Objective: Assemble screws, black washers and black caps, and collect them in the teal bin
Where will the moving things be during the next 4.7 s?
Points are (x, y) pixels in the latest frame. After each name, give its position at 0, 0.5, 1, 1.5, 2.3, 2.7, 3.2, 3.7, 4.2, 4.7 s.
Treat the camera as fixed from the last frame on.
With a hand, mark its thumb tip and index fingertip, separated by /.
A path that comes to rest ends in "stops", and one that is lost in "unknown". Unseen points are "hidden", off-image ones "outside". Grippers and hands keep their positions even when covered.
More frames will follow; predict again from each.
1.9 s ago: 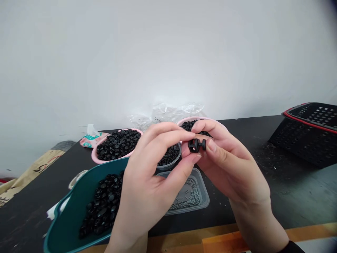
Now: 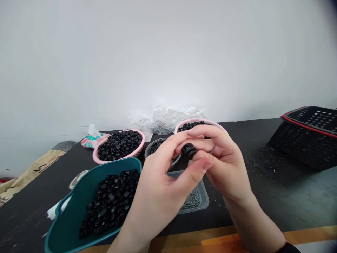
black washer: hidden hidden hidden hidden (165, 138) (173, 143) (187, 151) (194, 159) (182, 141) (182, 138)
small silver screw: hidden hidden hidden hidden hidden hidden hidden (207, 156) (188, 139) (188, 136)
left hand: (206, 158)/(206, 138) (142, 152)/(145, 143) (129, 149)/(131, 147) (181, 156)/(176, 153) (165, 139)/(170, 135) (170, 141)/(176, 139) (185, 153)/(194, 145) (192, 162)/(201, 151) (182, 147)/(183, 142) (180, 143)/(181, 138)
right hand: (193, 154)/(193, 137) (177, 142)/(173, 147) (167, 159)/(168, 155) unknown

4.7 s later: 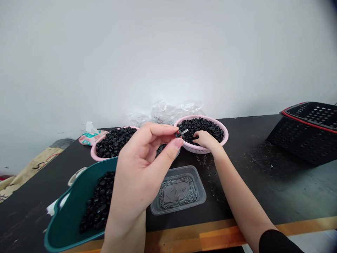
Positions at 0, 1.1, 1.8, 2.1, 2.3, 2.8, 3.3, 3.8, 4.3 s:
black washer: (179, 134) (183, 144) (185, 146) (184, 145) (186, 144) (189, 146) (192, 147) (189, 148) (189, 146)
small silver screw: (185, 131) (189, 141) hidden hidden hidden hidden hidden hidden hidden
black cap: hidden (194, 139) (194, 143) (192, 144) (193, 142) (194, 149) (200, 147) (196, 147) (195, 144)
left hand: (177, 139)/(178, 134) (175, 149)/(189, 139) (179, 149)/(190, 141) (179, 150)/(190, 141) (181, 148)/(191, 141) (191, 152)/(206, 143) (186, 152)/(200, 142) (180, 149)/(194, 144) (181, 145)/(190, 155)
right hand: (191, 136)/(192, 135) (195, 143)/(194, 131) (197, 147)/(194, 137) (194, 150)/(192, 137) (193, 145)/(192, 134) (195, 145)/(188, 142) (204, 144)/(201, 138) (200, 145)/(201, 146) (195, 140)/(193, 137)

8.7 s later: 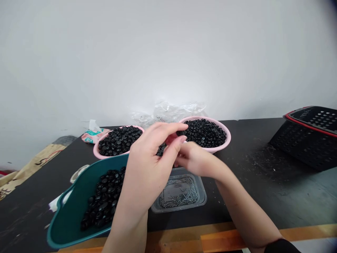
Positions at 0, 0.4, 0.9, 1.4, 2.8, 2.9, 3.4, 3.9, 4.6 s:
black washer: hidden (189, 140) (186, 139) (184, 135) (184, 134) (184, 134) (188, 138) (190, 145) (190, 145)
small silver screw: hidden (200, 140) hidden hidden (189, 132) (188, 132) (194, 137) hidden hidden
black cap: hidden hidden hidden hidden hidden hidden (198, 134) (200, 143) (197, 142)
left hand: (180, 137)/(189, 129) (187, 146)/(194, 135) (182, 143)/(190, 133) (183, 139)/(187, 135) (184, 138)/(186, 133) (183, 138)/(186, 132) (186, 144)/(194, 135) (188, 147)/(198, 140) (190, 146)/(199, 137)

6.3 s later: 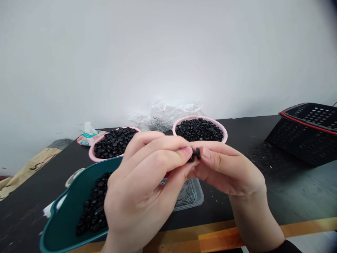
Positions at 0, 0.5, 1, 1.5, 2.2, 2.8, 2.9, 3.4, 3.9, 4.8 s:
black cap: (197, 153) (194, 147) (185, 148) (185, 153) (195, 153) (198, 159) (198, 157) (190, 144) (193, 149) (194, 158)
left hand: (184, 156)/(198, 164) (180, 156)/(198, 155) (209, 160)/(199, 124) (205, 158)/(206, 135) (195, 160)/(214, 143) (200, 165)/(210, 147) (200, 165)/(210, 146) (181, 144)/(199, 134) (189, 139)/(207, 166) (187, 139)/(198, 171)
right hand: (200, 152)/(183, 167) (196, 146)/(175, 146) (188, 147)/(172, 155) (183, 155)/(174, 157) (203, 150)/(183, 161) (210, 152)/(182, 183) (210, 148)/(181, 182) (228, 140)/(210, 168) (227, 146)/(214, 172) (200, 162)/(194, 151)

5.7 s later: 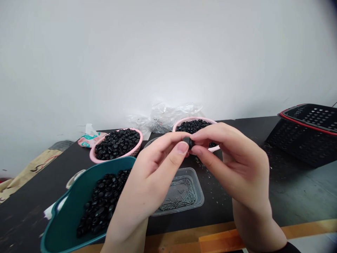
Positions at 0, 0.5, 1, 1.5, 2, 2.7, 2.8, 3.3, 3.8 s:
black cap: (189, 143) (196, 144) (196, 141) (193, 141) hidden hidden hidden hidden hidden
left hand: (185, 143)/(200, 136) (190, 147)/(201, 137) (191, 146)/(199, 136) (192, 147)/(195, 140) (193, 136)/(190, 144) (182, 132)/(184, 145) (181, 131)/(184, 145) (170, 126)/(173, 148) (180, 128)/(182, 141)
right hand: (194, 151)/(191, 144) (201, 134)/(206, 158) (198, 132)/(204, 155) (195, 129)/(196, 153) (181, 131)/(196, 143) (182, 127)/(186, 142) (182, 127)/(186, 142) (173, 135)/(176, 144) (180, 127)/(185, 141)

